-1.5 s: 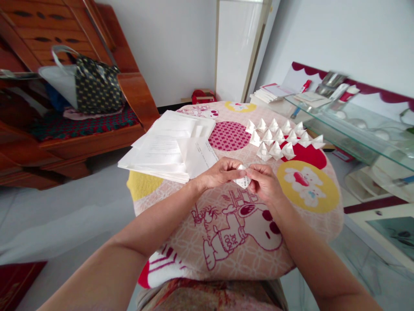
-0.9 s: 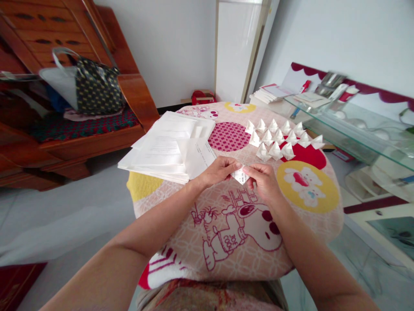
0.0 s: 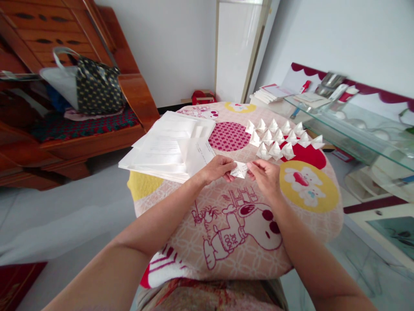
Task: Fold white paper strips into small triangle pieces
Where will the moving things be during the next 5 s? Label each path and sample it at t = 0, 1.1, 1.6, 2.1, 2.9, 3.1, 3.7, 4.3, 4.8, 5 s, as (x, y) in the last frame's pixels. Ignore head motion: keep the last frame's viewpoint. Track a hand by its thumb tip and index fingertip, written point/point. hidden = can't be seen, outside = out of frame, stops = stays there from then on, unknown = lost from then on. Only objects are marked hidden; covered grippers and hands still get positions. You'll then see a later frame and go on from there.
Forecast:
left hand: (239, 165)/(236, 173) (241, 170)/(237, 175) (244, 167)/(237, 174) (245, 169)/(242, 176) (240, 165)/(239, 171) (240, 166)/(239, 172) (240, 165)/(238, 171) (243, 170)/(240, 175) (244, 168)/(241, 176) (243, 173)/(242, 180)
right hand: (247, 164)/(248, 170) (239, 174)/(236, 173) (241, 171)/(240, 173) (244, 170)/(247, 172) (252, 161)/(251, 168) (247, 165)/(247, 170) (246, 166)/(245, 172) (245, 167)/(248, 176) (246, 166)/(249, 174) (249, 165)/(252, 173)

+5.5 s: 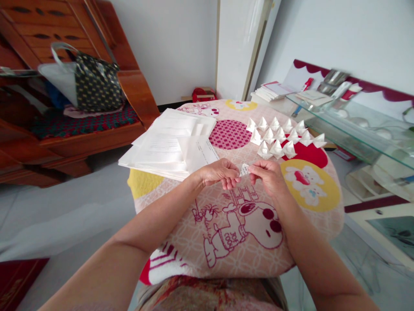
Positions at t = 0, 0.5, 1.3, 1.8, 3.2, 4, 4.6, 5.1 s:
left hand: (243, 179)/(238, 182) (249, 172)/(244, 177) (246, 169)/(239, 176) (247, 167)/(236, 176) (243, 167)/(235, 180) (244, 166)/(238, 173) (244, 172)/(240, 170) (247, 181)/(242, 166)
right hand: (247, 167)/(251, 175) (248, 165)/(251, 172) (245, 166)/(248, 177) (242, 169)/(244, 180) (244, 168)/(248, 180) (247, 168)/(244, 174) stops

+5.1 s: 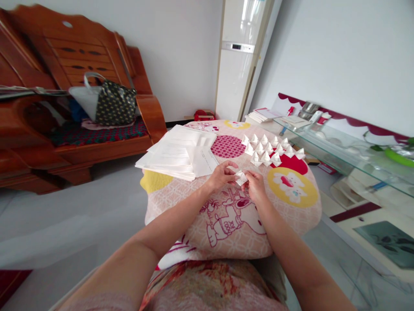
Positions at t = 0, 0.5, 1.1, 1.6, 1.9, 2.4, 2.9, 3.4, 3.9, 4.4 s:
small folded white paper boat: (241, 178) (239, 182) (237, 182) (236, 182) (234, 182) (235, 182) (235, 181) stops
left hand: (242, 179)/(238, 170) (233, 185)/(236, 179) (235, 180)/(235, 178) (232, 177)/(234, 177) (230, 178)/(233, 177) (233, 178)/(232, 178) (229, 179)/(233, 177) stops
right hand: (243, 171)/(242, 176) (245, 173)/(242, 175) (240, 178)/(236, 180) (240, 178)/(237, 179) (238, 178)/(237, 182) (237, 179)/(236, 182) (239, 180)/(237, 179) (248, 180)/(243, 178) (238, 180)/(235, 182) (237, 180)/(233, 182)

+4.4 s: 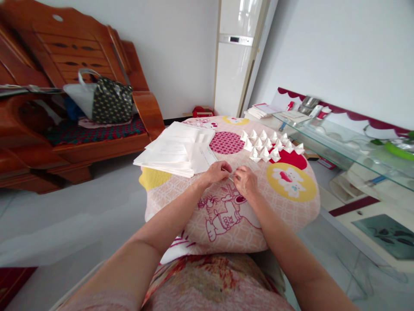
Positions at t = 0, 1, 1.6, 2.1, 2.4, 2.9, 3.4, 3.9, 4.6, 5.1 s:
left hand: (227, 176)/(231, 173) (226, 174)/(230, 171) (226, 171)/(230, 171) (228, 170)/(230, 171) (231, 164)/(231, 170) (237, 172)/(236, 166) (234, 168)/(235, 167) stops
right hand: (236, 176)/(232, 179) (237, 175)/(232, 178) (238, 175)/(234, 178) (237, 175)/(234, 179) (237, 175)/(234, 178) (236, 172)/(235, 165) (236, 170)/(236, 171) (238, 173)/(235, 172) (238, 171)/(238, 175) (238, 172)/(239, 179)

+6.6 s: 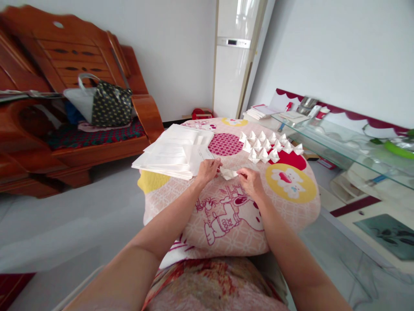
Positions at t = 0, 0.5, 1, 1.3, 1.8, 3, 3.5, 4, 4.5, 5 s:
small folded white paper boat: (228, 174) (269, 158) (285, 157) stops
white paper strip: (200, 156) (200, 156) (200, 156) (200, 156) (200, 156) (203, 159) (216, 158) (227, 162) (230, 169) (228, 171)
left hand: (220, 158)/(222, 167) (221, 158)/(223, 166) (222, 161)/(224, 169) (223, 163)/(225, 170) (224, 163)/(226, 170) (208, 174)/(215, 168) (223, 170)/(224, 172) (220, 171)/(220, 172) (218, 171)/(215, 176) (220, 172)/(215, 178)
right hand: (241, 176)/(235, 175) (277, 163)/(274, 160) (292, 161)/(286, 160) (290, 159)/(285, 160) (289, 158)/(285, 156) (235, 175)/(235, 179) (236, 174)/(234, 162) (241, 173)/(241, 176) (243, 173)/(245, 176) (242, 173)/(245, 178)

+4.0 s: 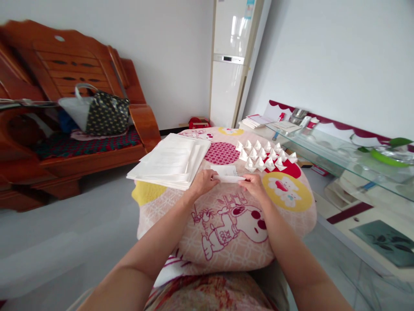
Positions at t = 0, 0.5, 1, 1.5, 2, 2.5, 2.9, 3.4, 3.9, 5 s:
white paper strip: (226, 174) (228, 180) (227, 183) (228, 181) (227, 182) (227, 182) (227, 182) (228, 182) (230, 182) (232, 181)
left hand: (218, 181)/(218, 182) (216, 180)/(212, 186) (218, 182)/(213, 188) (216, 179)/(214, 181) (214, 180)/(212, 173) (215, 180)/(212, 173) (215, 180)/(213, 174) (214, 181)/(215, 174) (221, 182)/(228, 181) (227, 186)/(230, 182)
right hand: (239, 182)/(239, 185) (241, 182)/(242, 186) (240, 182)/(243, 188) (239, 182)/(238, 175) (241, 183)/(237, 181) (241, 183)/(237, 181) (240, 183)/(237, 181) (240, 183)/(237, 181) (240, 183)/(238, 181) (237, 191)/(234, 192)

